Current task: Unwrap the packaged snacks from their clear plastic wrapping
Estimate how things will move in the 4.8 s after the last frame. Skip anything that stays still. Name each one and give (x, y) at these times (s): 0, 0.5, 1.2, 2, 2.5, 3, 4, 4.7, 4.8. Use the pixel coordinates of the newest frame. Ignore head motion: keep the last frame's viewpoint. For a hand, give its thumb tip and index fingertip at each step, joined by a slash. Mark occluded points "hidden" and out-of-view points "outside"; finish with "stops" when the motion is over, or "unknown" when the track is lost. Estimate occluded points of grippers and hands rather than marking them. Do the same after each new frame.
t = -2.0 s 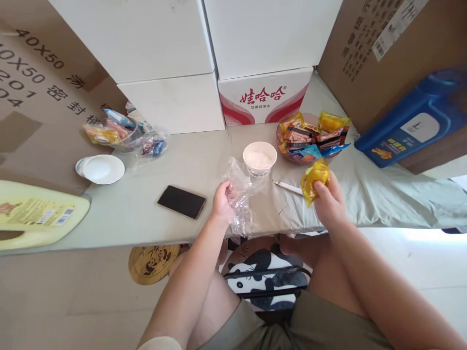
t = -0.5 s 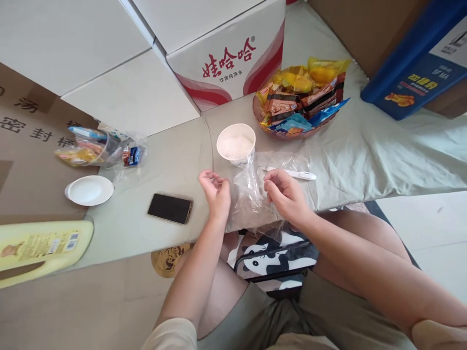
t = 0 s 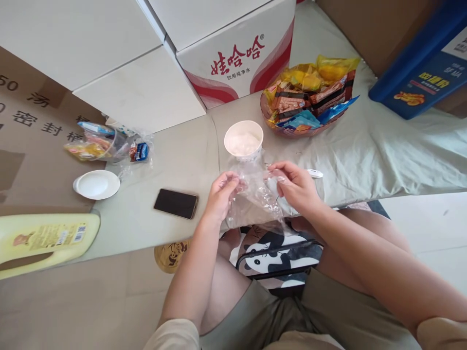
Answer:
large clear plastic wrap: (255, 199) (252, 192) (250, 187) (248, 186) (253, 191) (251, 194) (258, 206) (262, 211) (261, 205)
left hand: (243, 179)/(238, 179) (211, 175)/(213, 179) (201, 174)/(201, 175) (203, 177)/(195, 171) (217, 180)/(211, 171) (209, 180)/(205, 184) (223, 179)/(218, 182) (233, 186)/(235, 186) (223, 184)/(233, 181)
right hand: (270, 172)/(267, 175) (289, 152)/(291, 158) (290, 155)/(299, 139) (288, 159)/(285, 155) (288, 162)/(284, 158) (292, 165)/(294, 172) (290, 158)/(283, 162) (266, 204)/(266, 204) (268, 193)/(270, 195)

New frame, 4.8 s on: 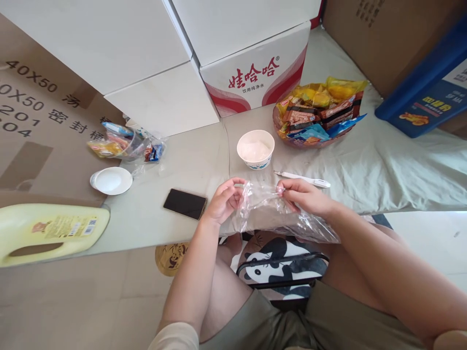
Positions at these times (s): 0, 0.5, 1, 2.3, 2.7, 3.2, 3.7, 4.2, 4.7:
large clear plastic wrap: (271, 208) (268, 199) (270, 202) (263, 200) (267, 191) (264, 195) (262, 192) (264, 200) (259, 193)
left hand: (237, 186)/(244, 184) (244, 187)/(235, 170) (257, 196)/(261, 177) (256, 185)/(247, 181) (257, 188)/(254, 178) (252, 188)/(252, 186) (235, 175)/(241, 187) (256, 192)/(252, 189) (251, 188)/(240, 174)
right hand: (279, 198)/(280, 199) (280, 180)/(283, 180) (277, 179)/(280, 177) (268, 191)/(265, 183) (273, 187)/(268, 184) (280, 188)/(271, 185) (288, 180)/(289, 185) (278, 182)/(275, 170) (274, 187)/(275, 179)

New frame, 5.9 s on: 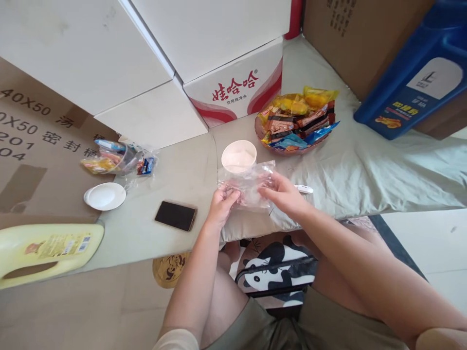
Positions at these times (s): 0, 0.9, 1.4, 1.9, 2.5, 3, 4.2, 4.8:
large clear plastic wrap: (248, 185) (262, 191) (262, 180) (244, 121) hidden hidden hidden hidden
left hand: (242, 191)/(237, 186) (240, 186)/(235, 185) (263, 184)/(254, 177) (242, 132)/(236, 133) (256, 166)/(257, 162) (259, 168)/(259, 164) (215, 204)/(226, 207) (213, 219)/(220, 202)
right hand: (260, 189)/(258, 180) (273, 187)/(270, 174) (274, 181)/(269, 178) (266, 179)/(267, 181) (264, 181)/(264, 183) (251, 187)/(250, 190) (149, 180)/(148, 178) (147, 174)/(144, 171)

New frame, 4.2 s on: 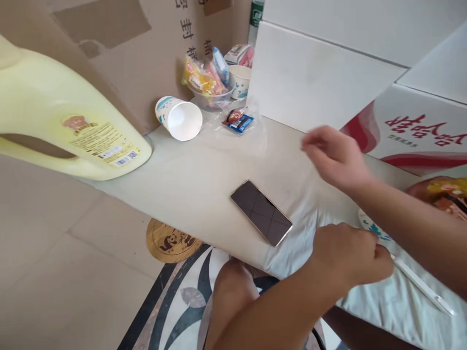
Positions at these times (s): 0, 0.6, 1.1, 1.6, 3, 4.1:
reddish-brown snack packet: (233, 117) (236, 119) (251, 125) (261, 122) (387, 251) outside
left hand: (378, 251)/(372, 258) (366, 268)/(379, 251) unknown
right hand: (303, 152)/(299, 148) (237, 126)/(233, 118) (250, 130)/(249, 123) (269, 120)/(263, 123) (430, 272)/(430, 255) (450, 280)/(463, 268)

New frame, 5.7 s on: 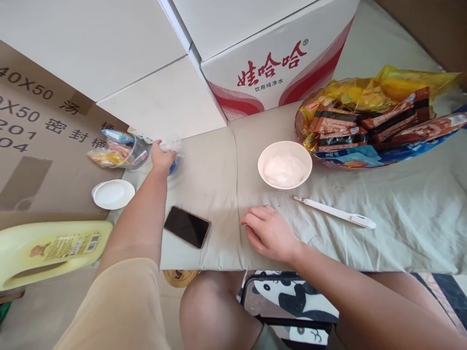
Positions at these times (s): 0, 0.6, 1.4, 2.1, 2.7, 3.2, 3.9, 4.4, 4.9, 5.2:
blue snack packet: hidden (247, 222) (281, 220) (254, 241) (258, 233) (264, 223) stops
small clear plastic wrap: hidden (237, 212) (257, 216) (253, 235) (263, 228) (268, 221) stops
right hand: (248, 228)/(241, 229) (240, 230)/(241, 207) (271, 224)/(274, 202) (265, 235)/(261, 216) (266, 230)/(274, 228) (270, 228)/(273, 232) stops

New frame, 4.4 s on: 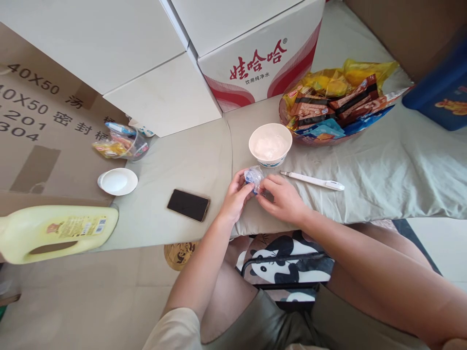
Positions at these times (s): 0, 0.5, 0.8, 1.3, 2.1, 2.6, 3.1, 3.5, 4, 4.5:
blue snack packet: (252, 180) (253, 181) (252, 181) (253, 181) (245, 187) (245, 190) (249, 188) (246, 181) (239, 179) (252, 185)
small clear plastic wrap: (254, 178) (255, 178) (255, 178) (256, 179) (255, 180) (257, 180) (266, 179) (258, 176) (242, 169) (262, 184)
left hand: (255, 183)/(250, 172) (255, 184)/(253, 174) (255, 185)/(254, 174) (256, 186)/(254, 174) (238, 179)/(245, 177) (241, 181)/(248, 178) (247, 183)/(251, 177) (243, 179)/(244, 170) (232, 174)/(234, 169) (249, 181)/(251, 175)
right hand: (259, 195)/(259, 197) (259, 196)/(260, 198) (259, 197)/(260, 198) (259, 197)/(260, 199) (266, 188)/(267, 187) (269, 183)/(270, 166) (287, 168)/(289, 159) (274, 181)/(272, 184) (264, 211)/(267, 212) (264, 192)/(262, 189)

